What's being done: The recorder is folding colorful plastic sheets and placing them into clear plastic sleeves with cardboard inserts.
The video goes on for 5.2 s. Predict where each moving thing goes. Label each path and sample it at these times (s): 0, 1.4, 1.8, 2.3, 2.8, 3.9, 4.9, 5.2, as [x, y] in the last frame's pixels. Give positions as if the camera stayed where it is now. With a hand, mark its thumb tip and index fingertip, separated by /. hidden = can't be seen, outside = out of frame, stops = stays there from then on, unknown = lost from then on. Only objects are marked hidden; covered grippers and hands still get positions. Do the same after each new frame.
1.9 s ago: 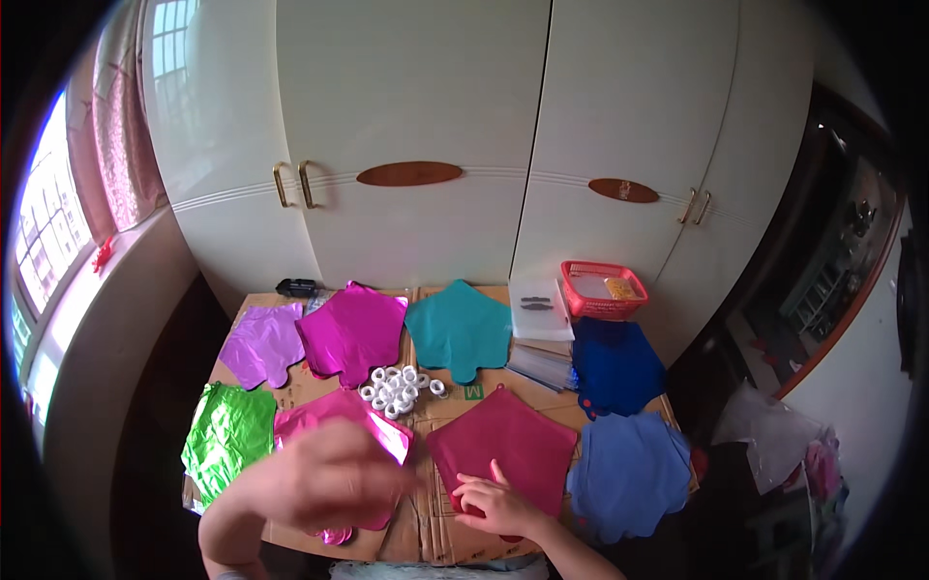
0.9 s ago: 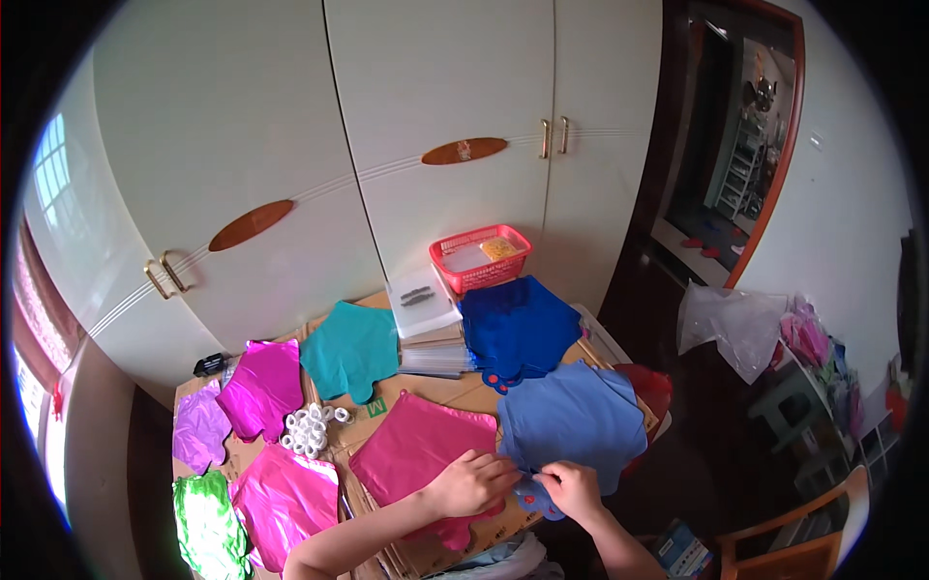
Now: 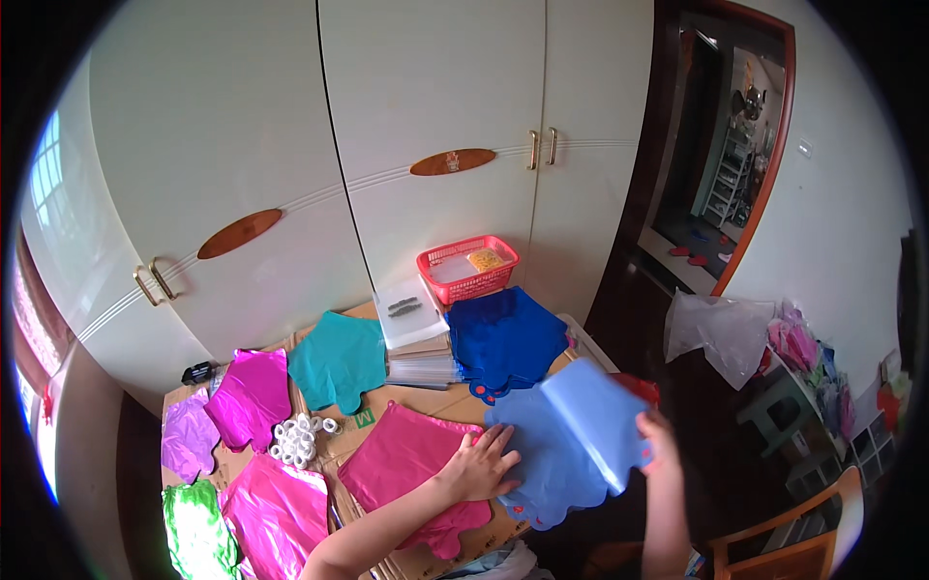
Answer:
light blue foil star sheet: [598, 420] [495, 322] [507, 316] [600, 352] [535, 184] [351, 357] hidden hidden
dark blue foil star sheet: [504, 341] [504, 341] [500, 337] [566, 312] [490, 161] [298, 373] [296, 198] [315, 165]
teal foil star sheet: [338, 360] [338, 360] [338, 360] [338, 360] [338, 360] [338, 360] [324, 260] [323, 234]
left hand: [516, 481]/[514, 455] [465, 386]/[459, 365] [473, 361]/[476, 352] [488, 377]/[485, 349] [409, 349]/[402, 336] [320, 407]/[320, 398] [339, 399]/[332, 387] [335, 400]/[330, 387]
right hand: [639, 412]/[638, 414] [471, 356]/[482, 356] [485, 347]/[489, 351] [606, 312]/[601, 314] [486, 232]/[482, 231] [331, 397]/[338, 391] [347, 186]/[351, 183] [341, 172]/[346, 164]

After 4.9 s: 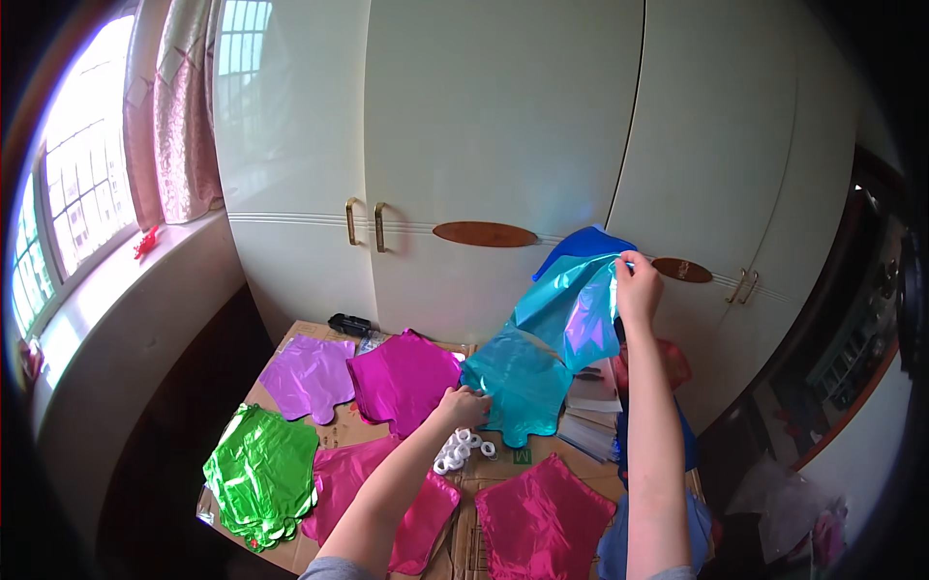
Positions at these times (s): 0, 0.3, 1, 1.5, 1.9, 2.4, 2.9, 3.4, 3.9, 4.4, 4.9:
light blue foil star sheet: hidden hidden [423, 376] [414, 375] [407, 374] [444, 355] [384, 321] [307, 273] [319, 376] [311, 343] [369, 357]
dark blue foil star sheet: [584, 245] [629, 234] [367, 375] [359, 368] [355, 374] [397, 340] [441, 226] [268, 279] [267, 382] [304, 337] [366, 316]
teal foil star sheet: [573, 309] [598, 292] hidden hidden hidden hidden [424, 231] hidden hidden hidden hidden
magenta foil star sheet: [404, 378] [404, 378] [404, 378] [404, 378] [376, 408] [400, 386] [427, 304] [392, 324] [357, 343] [326, 361] [336, 370]
left hand: [487, 423]/[484, 409] [483, 422]/[483, 408] [362, 400]/[361, 397] [358, 406]/[358, 398] [364, 407]/[365, 400] [383, 416]/[381, 409] [390, 417]/[384, 404] [394, 418]/[386, 404] [398, 418]/[393, 403] [392, 418]/[386, 403] [391, 419]/[382, 406]
right hand: [620, 257]/[622, 255] [633, 248]/[639, 243] [392, 412]/[396, 413] [380, 417]/[383, 413] [383, 406]/[387, 404] [415, 359]/[421, 355] [453, 254]/[445, 255] [300, 327]/[298, 327] [307, 417]/[308, 418] [340, 371]/[330, 372] [384, 390]/[373, 389]

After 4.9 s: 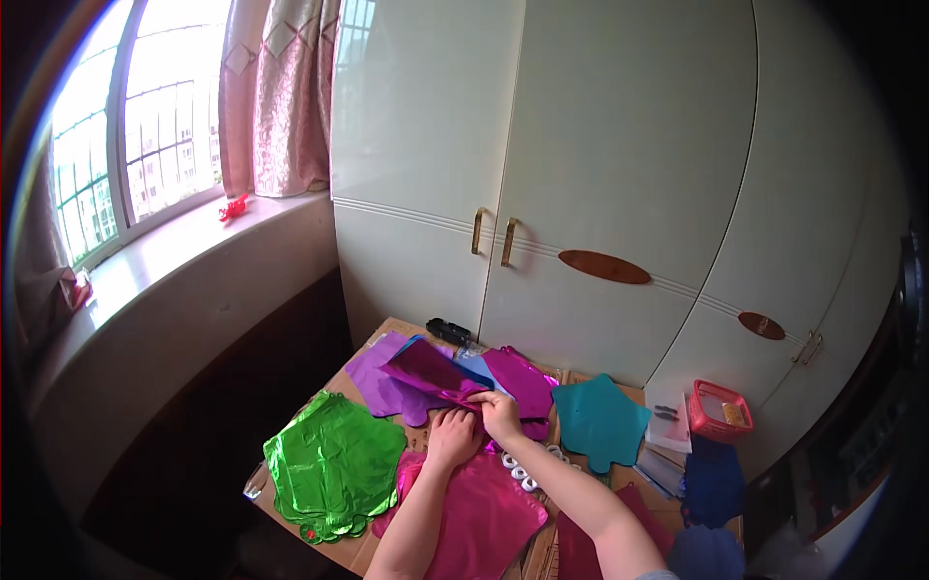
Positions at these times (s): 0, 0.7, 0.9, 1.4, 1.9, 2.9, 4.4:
light blue foil star sheet: [473, 367] [482, 391] [516, 385] [570, 389] [573, 395] [406, 373] [410, 370]
dark blue foil star sheet: [490, 326] [582, 312] [608, 308] [685, 311] [681, 316] [349, 367] [371, 356]
magenta foil star sheet: [436, 374] [518, 368] [553, 345] [610, 348] [605, 351] hidden [374, 391]
left hand: [481, 431]/[473, 416] [482, 430]/[474, 416] [481, 427]/[477, 417] [484, 406]/[491, 397] [514, 408]/[511, 391] [380, 437]/[369, 414] [380, 426]/[371, 398]
right hand: [482, 401]/[471, 398] [554, 358]/[551, 352] [589, 325]/[582, 320] [661, 333]/[654, 324] [653, 333]/[643, 326] [383, 409]/[387, 409] [383, 401]/[385, 397]

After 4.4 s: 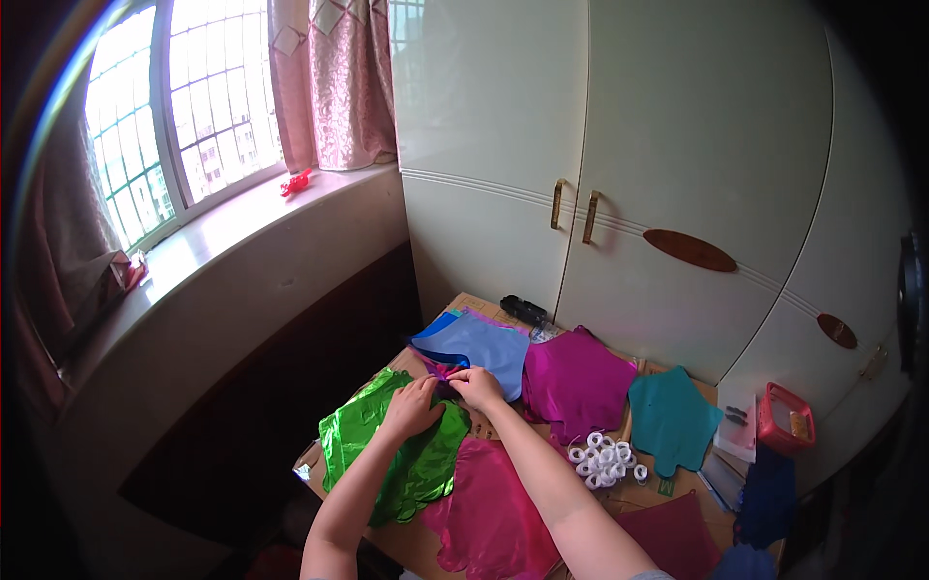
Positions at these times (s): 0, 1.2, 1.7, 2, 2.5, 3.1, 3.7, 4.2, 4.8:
light blue foil star sheet: [479, 349] [509, 341] [488, 335] [466, 329] [412, 440] [408, 441] [414, 434] [533, 486] [736, 528]
dark blue foil star sheet: [438, 333] hidden hidden hidden [342, 422] [346, 418] [357, 408] [466, 462] [677, 518]
magenta foil star sheet: [440, 370] [461, 318] [557, 217] [433, 308] [388, 393] [354, 460] [362, 446] [631, 320] hidden
lavender foil star sheet: hidden [462, 364] [554, 280] [433, 351] hidden hidden hidden [612, 461] hidden
green foil star sheet: [389, 447] [389, 447] [389, 447] [389, 447] [389, 447] [389, 447] [353, 474] [545, 407] [654, 479]
left hand: [443, 408]/[436, 377] [460, 395]/[445, 355] [461, 393]/[443, 353] [424, 417]/[413, 388] [350, 490]/[348, 469] [338, 483]/[334, 469] [366, 488]/[354, 464] [369, 489]/[360, 457] [392, 457]/[382, 427]
right hand: [449, 381]/[451, 377] [476, 347]/[476, 349] [576, 260]/[580, 261] [449, 380]/[449, 377] [369, 484]/[374, 487] [359, 478]/[362, 476] [363, 467]/[366, 459] [627, 353]/[627, 342] outside

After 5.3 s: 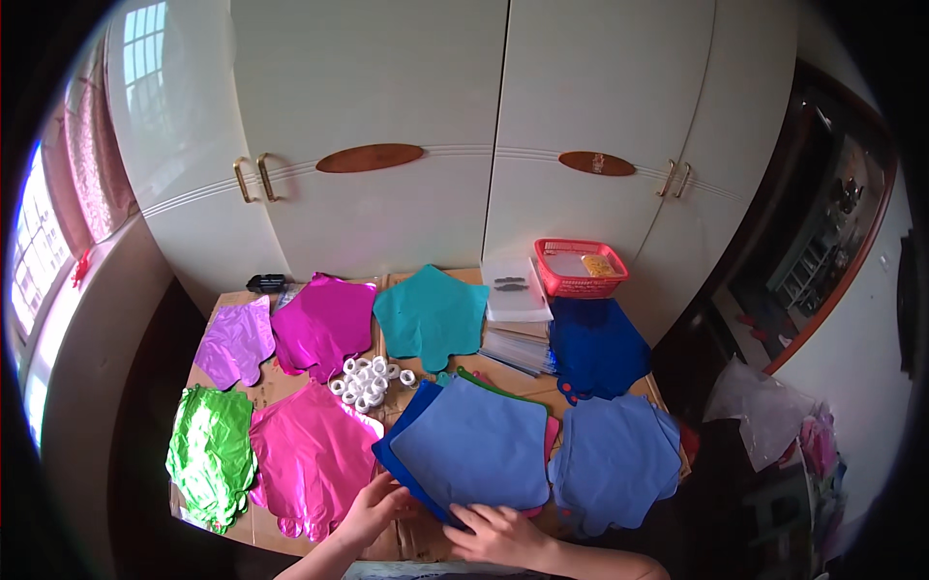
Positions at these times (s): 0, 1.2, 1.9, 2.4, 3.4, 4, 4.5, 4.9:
light blue foil star sheet: [473, 449] [469, 463] [465, 498] [468, 500] [471, 498] [469, 492] [470, 462] [468, 459]
dark blue foil star sheet: [399, 442] [395, 451] [390, 493] [387, 489] hidden hidden hidden hidden
left hand: [404, 489]/[407, 472] [449, 579]/[460, 575] [482, 563]/[502, 569] [479, 557]/[492, 563] [457, 542]/[496, 558] [470, 542]/[493, 547] [472, 517]/[490, 523] [470, 515]/[486, 524]
right hand: [458, 542]/[455, 527] [530, 433]/[534, 426] [521, 479]/[534, 465] [436, 416]/[457, 428] [456, 417]/[473, 419] [459, 409]/[473, 411] [462, 383]/[471, 383] [454, 383]/[465, 384]

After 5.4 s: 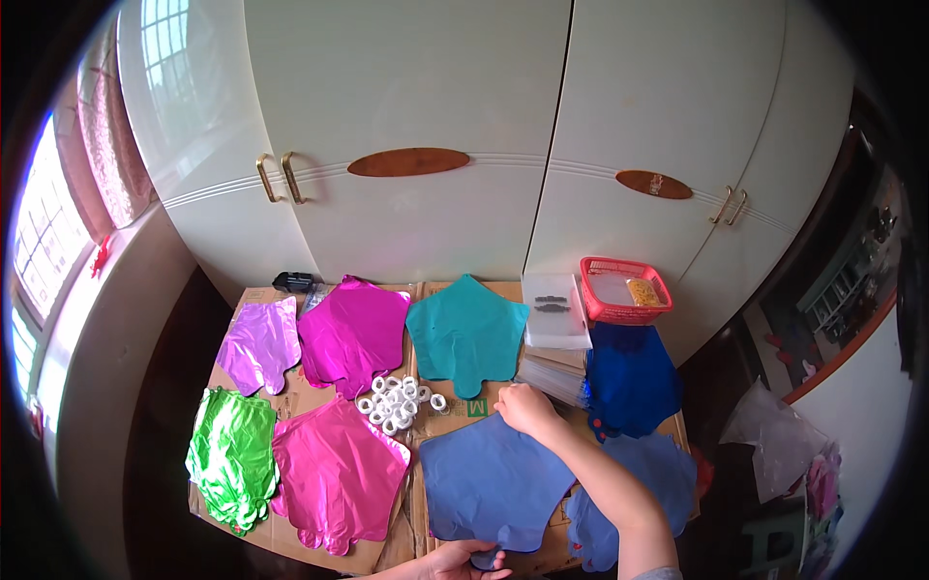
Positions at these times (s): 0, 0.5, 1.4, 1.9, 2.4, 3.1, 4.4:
pink foil star sheet: hidden hidden hidden hidden hidden [471, 463] [477, 488]
light blue foil star sheet: [492, 483] [489, 483] [495, 481] [502, 481] [502, 482] [513, 483] [515, 486]
left hand: [488, 544]/[498, 546] [491, 543]/[499, 544] [462, 523]/[464, 518] [455, 485]/[433, 487] [454, 493]/[434, 487] [478, 493]/[466, 486] [472, 500]/[484, 458]
right hand: [495, 404]/[507, 407] [496, 405]/[506, 397] [474, 473]/[476, 444] [468, 478]/[465, 446] [468, 478]/[464, 445] [487, 461]/[492, 455] [498, 456]/[502, 454]

